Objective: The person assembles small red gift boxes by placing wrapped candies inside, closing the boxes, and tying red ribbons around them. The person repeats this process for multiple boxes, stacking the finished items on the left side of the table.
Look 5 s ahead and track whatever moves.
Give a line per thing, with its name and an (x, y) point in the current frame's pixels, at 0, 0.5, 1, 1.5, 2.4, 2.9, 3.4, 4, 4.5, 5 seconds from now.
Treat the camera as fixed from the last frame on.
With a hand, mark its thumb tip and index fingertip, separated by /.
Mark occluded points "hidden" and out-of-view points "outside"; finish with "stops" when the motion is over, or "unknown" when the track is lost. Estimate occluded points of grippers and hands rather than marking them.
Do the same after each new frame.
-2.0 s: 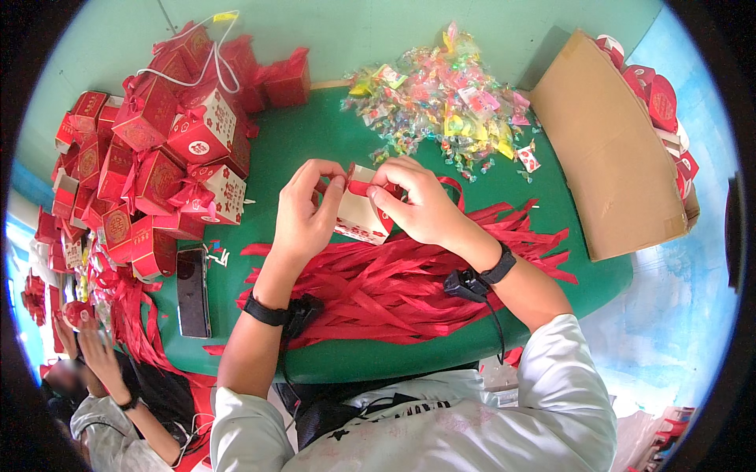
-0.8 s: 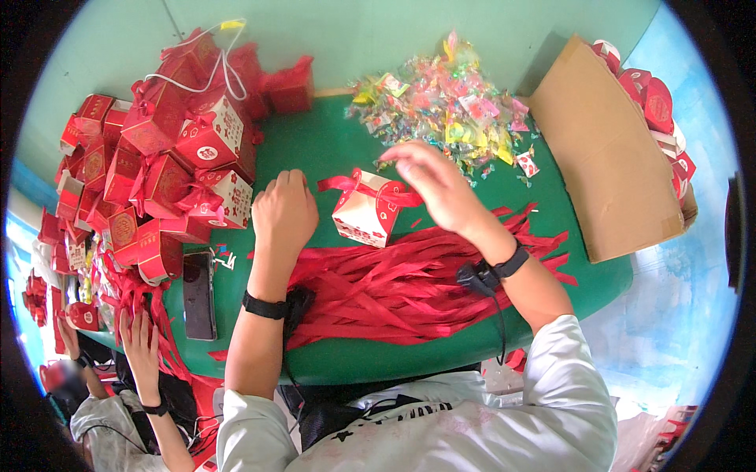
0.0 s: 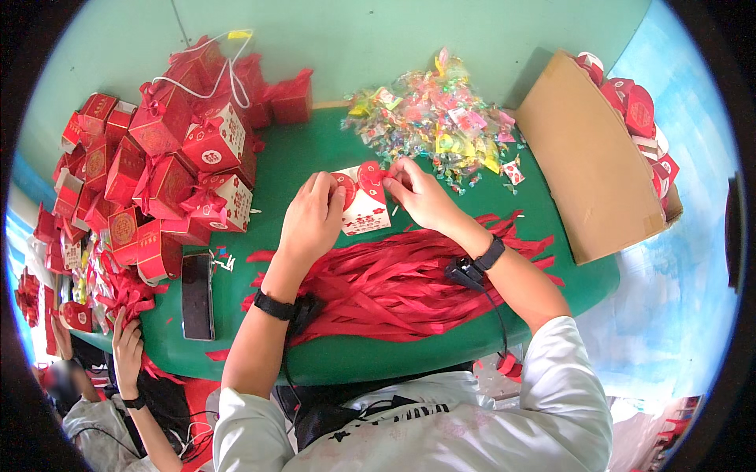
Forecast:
red and white gift box: (361, 199) (366, 201) (371, 201) (368, 200) (367, 203) (365, 204) (365, 205) (369, 207) (372, 211) (363, 215)
red ribbon: (358, 183) (365, 188) (372, 181) (369, 181) (367, 189) (362, 191) (363, 192) (371, 192) (372, 195) (364, 197)
left hand: (340, 187)/(332, 189) (329, 192)/(324, 199) (336, 186)/(333, 181) (330, 183)/(333, 183) (346, 193)/(336, 198) (321, 206)/(311, 215) (358, 202)/(357, 196) stops
right hand: (384, 183)/(388, 177) (393, 181)/(386, 192) (412, 163)/(425, 194) (409, 157)/(395, 186) (380, 190)/(390, 189) (379, 191)/(385, 191) (371, 200)/(377, 197) (388, 191)/(389, 186) (380, 197)/(387, 188) (367, 211)/(367, 202)

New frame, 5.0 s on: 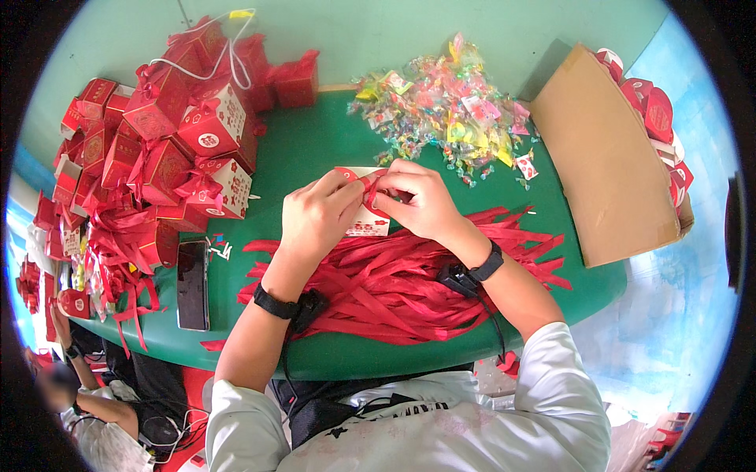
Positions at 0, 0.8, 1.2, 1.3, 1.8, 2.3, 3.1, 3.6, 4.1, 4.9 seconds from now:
red and white gift box: (367, 204) (369, 204) (363, 201) (363, 201) (361, 199) (363, 198) (359, 200) (355, 197) (303, 181) (316, 177)
red ribbon: (369, 185) (366, 187) (360, 186) (359, 183) (360, 180) (362, 178) (361, 181) (356, 182) (300, 160) (311, 152)
left hand: (359, 195)/(360, 188) (358, 191)/(358, 186) (332, 189)/(330, 186) (336, 179)/(336, 179) (326, 170)/(335, 179) (330, 161)/(334, 179) (338, 174)/(327, 185) (323, 174)/(309, 184) (284, 149)/(278, 163) (302, 197)/(306, 130)
right hand: (371, 200)/(372, 190) (379, 193)/(381, 185) (398, 182)/(401, 175) (395, 178)/(400, 169) (397, 182)/(405, 173) (397, 186)/(407, 178) (387, 181)/(395, 172) (390, 181)/(396, 178) (395, 188)/(402, 184) (381, 199)/(386, 196)

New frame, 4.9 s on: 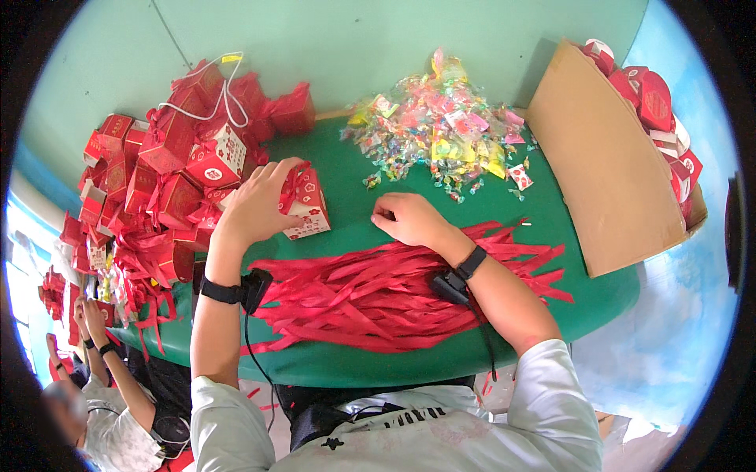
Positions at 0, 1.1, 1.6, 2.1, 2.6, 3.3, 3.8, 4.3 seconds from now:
red and white gift box: (304, 203) (319, 107) stops
red ribbon: (295, 182) (315, 89) stops
red and white gift box: hidden hidden hidden hidden hidden (707, 184) (694, 175) (627, 80)
left hand: (297, 220)/(296, 160) (306, 113)/(319, 84) (283, 125)/(274, 98) (299, 126)/(280, 113) (302, 121)/(295, 97) (273, 234)/(285, 205) (290, 203)/(298, 198) (296, 212)/(296, 193)
right hand: (374, 219)/(379, 215) (368, 221)/(375, 220) (370, 220)/(375, 218) (370, 221)/(377, 219) (362, 233)/(369, 223) (646, 176)/(645, 157) (677, 177)/(675, 152) (668, 80)/(669, 67)

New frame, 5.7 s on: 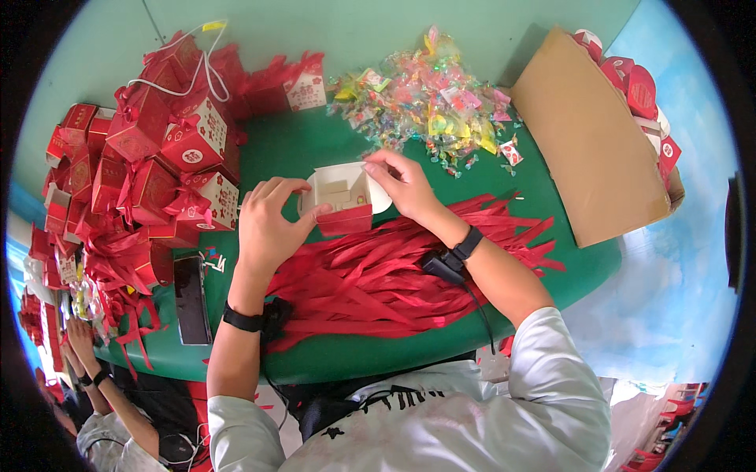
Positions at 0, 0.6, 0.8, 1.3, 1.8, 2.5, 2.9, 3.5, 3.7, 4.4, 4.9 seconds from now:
small wrapped candies: hidden hidden hidden hidden hidden hidden (392, 152) (395, 143) (403, 137) (339, 204) (337, 206)
left hand: (322, 208)/(303, 189) (331, 221)/(321, 162) (333, 231)/(315, 161) (340, 235)/(317, 167) stops
right hand: (364, 168)/(364, 166) (370, 167)/(366, 154) (370, 170)/(356, 154) (362, 173)/(351, 164) (386, 153)/(386, 129) (375, 172)/(363, 145) (387, 158)/(386, 134) (396, 152)/(389, 143) (405, 138)/(398, 128) (391, 136)/(385, 118) (415, 148)/(405, 133)

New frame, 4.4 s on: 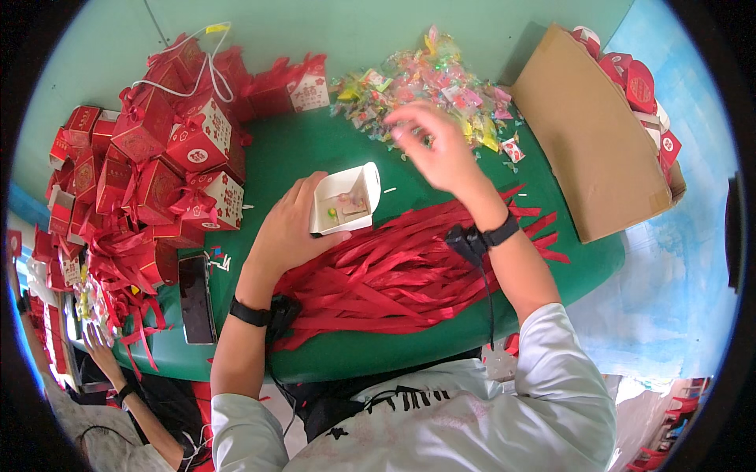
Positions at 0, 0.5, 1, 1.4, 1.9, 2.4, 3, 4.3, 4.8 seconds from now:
clear candy packet: hidden hidden hidden hidden (425, 190) (425, 190) (410, 119) (335, 215) hidden
yellow candy packet: (488, 136) (488, 136) (488, 136) (488, 136) (488, 136) (488, 136) (488, 136) (460, 103) (336, 207)
right hand: (394, 139)/(387, 121) (418, 151)/(407, 135) (416, 156)/(410, 139) (417, 134)/(415, 115) (428, 114)/(424, 107) (397, 163)/(402, 142) (401, 127)/(408, 98) (468, 93)/(471, 92) (373, 222)/(362, 208)

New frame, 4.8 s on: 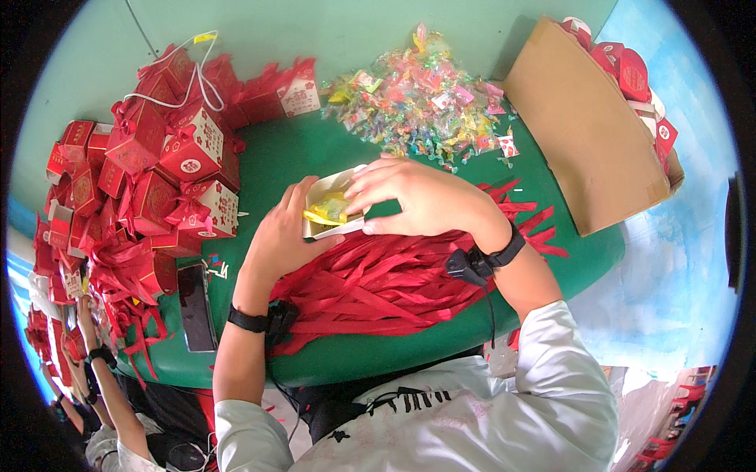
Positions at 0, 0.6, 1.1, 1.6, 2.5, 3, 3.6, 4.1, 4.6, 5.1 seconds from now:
yellow candy packet: (327, 211) (330, 207) (333, 199) (336, 199) (334, 203) (334, 201) (329, 189) hidden hidden hidden
left hand: (337, 235)/(314, 176) (335, 228)/(319, 187) (336, 227)/(328, 199) (326, 222)/(323, 184) (337, 230)/(317, 171) (349, 260)/(319, 173) (319, 206)/(289, 155) (317, 208)/(313, 185) (322, 215)/(325, 188) (323, 218)/(329, 191)
right hand: (367, 224)/(354, 211) (416, 147)/(420, 128) (396, 168)/(393, 142) (399, 155)/(396, 148) (351, 185)/(327, 157) (369, 159)/(364, 156) (359, 178)/(343, 152) (357, 178)/(354, 174) (358, 186)/(347, 170) (361, 182)/(358, 175)

